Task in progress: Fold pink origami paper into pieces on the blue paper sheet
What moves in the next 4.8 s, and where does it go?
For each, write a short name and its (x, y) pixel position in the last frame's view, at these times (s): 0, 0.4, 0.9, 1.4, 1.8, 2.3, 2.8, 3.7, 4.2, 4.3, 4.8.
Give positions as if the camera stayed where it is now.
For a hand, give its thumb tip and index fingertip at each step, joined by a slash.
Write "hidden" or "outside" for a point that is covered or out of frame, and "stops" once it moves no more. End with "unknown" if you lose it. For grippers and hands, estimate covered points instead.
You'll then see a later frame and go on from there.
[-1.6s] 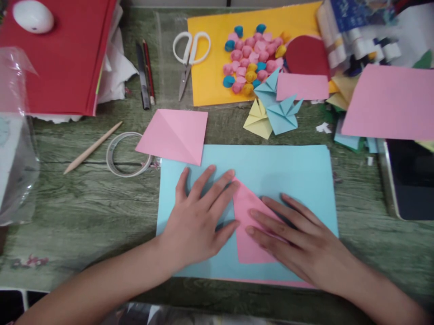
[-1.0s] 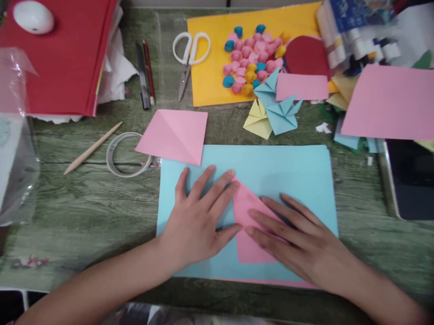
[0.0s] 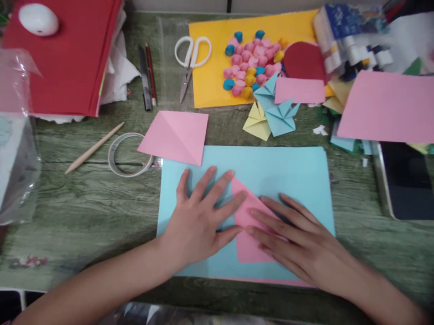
left hand: (241, 227)/(246, 195) (241, 228)/(247, 197) (241, 229)/(244, 197) (241, 229)/(244, 198) (242, 233)/(244, 198) (245, 239)/(244, 196) (247, 246)/(244, 196) (243, 227)/(241, 191) (246, 232)/(240, 185) stops
right hand: (270, 243)/(251, 232) (271, 214)/(257, 195) (257, 208)/(242, 192) (257, 208)/(243, 192) (258, 208)/(243, 191) (252, 225)/(243, 190) (251, 224)/(243, 191) (253, 213)/(239, 185) (249, 214)/(241, 186) (251, 215)/(242, 188) (251, 215)/(244, 188)

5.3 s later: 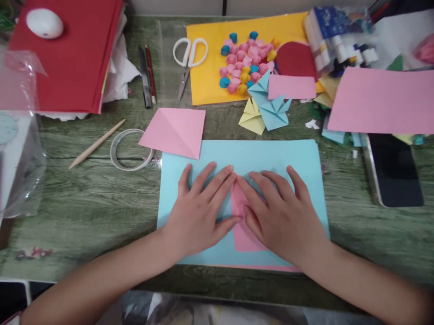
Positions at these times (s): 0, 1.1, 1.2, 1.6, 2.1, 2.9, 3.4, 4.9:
pink origami paper folded diagonally: (251, 220) (251, 221) (252, 221) (254, 220) (257, 219) (258, 219) (259, 224) (257, 322)
left hand: (240, 216)/(236, 176) (243, 219)/(241, 180) stops
right hand: (246, 206)/(239, 179) (252, 209)/(245, 184) (253, 211)/(247, 186) (263, 225)/(261, 199) (282, 242)/(280, 214) (298, 253)/(294, 224) (295, 251)/(292, 226) outside

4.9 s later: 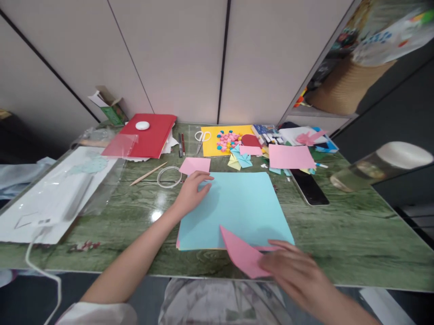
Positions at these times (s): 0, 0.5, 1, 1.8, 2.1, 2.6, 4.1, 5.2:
pink origami paper folded diagonally: (245, 255) (237, 195) (235, 195) (238, 199) stops
left hand: (209, 184)/(214, 180) (223, 207)/(230, 198) (235, 234)/(238, 207) (230, 216)/(233, 199) (231, 217)/(234, 200) (230, 217)/(233, 198) (228, 209)/(233, 205) (232, 215)/(234, 199)
right hand: (274, 269)/(260, 266) (241, 182)/(241, 186) (245, 209)/(238, 192) (240, 216)/(235, 198) stops

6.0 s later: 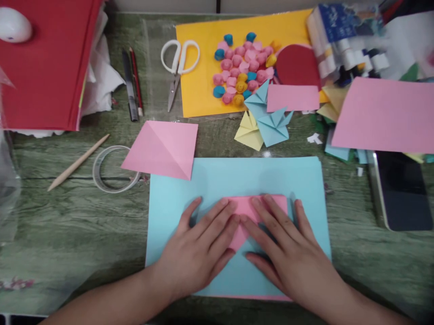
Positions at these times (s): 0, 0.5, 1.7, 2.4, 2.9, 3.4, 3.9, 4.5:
left hand: (233, 250)/(238, 221) (235, 252)/(241, 221) (234, 255)/(238, 220) (226, 253)/(234, 242) (232, 249)/(236, 227) (225, 252)/(238, 231) (231, 249)/(236, 229) (232, 252)/(248, 228)
right hand: (250, 251)/(241, 220) (243, 249)/(244, 214) (244, 238)/(240, 204) (243, 238)/(236, 206) stops

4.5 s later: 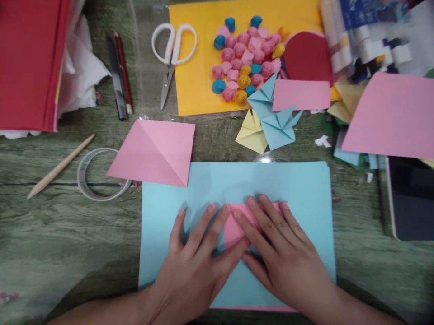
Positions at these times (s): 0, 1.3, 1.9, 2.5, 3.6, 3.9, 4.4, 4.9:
left hand: (232, 262)/(248, 238) (225, 267)/(243, 251) (229, 262)/(247, 247) (230, 263)/(251, 244) stops

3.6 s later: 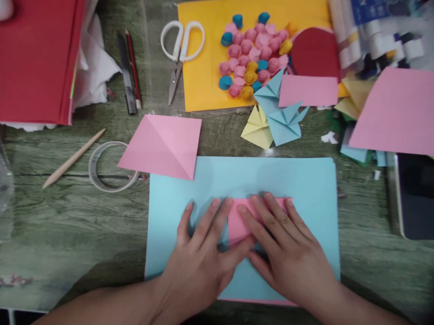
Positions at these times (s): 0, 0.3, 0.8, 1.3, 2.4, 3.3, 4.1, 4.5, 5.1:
left hand: (233, 257)/(256, 235) (234, 256)/(256, 234) (234, 256)/(255, 234) (234, 256)/(255, 234) (231, 267)/(249, 249) (233, 265)/(250, 248) (235, 266)/(250, 248) stops
right hand: (247, 242)/(241, 210) (248, 242)/(242, 208) (247, 243)/(241, 210) (247, 243)/(241, 211) (245, 246)/(241, 211) (243, 255)/(241, 211) (243, 252)/(241, 211) stops

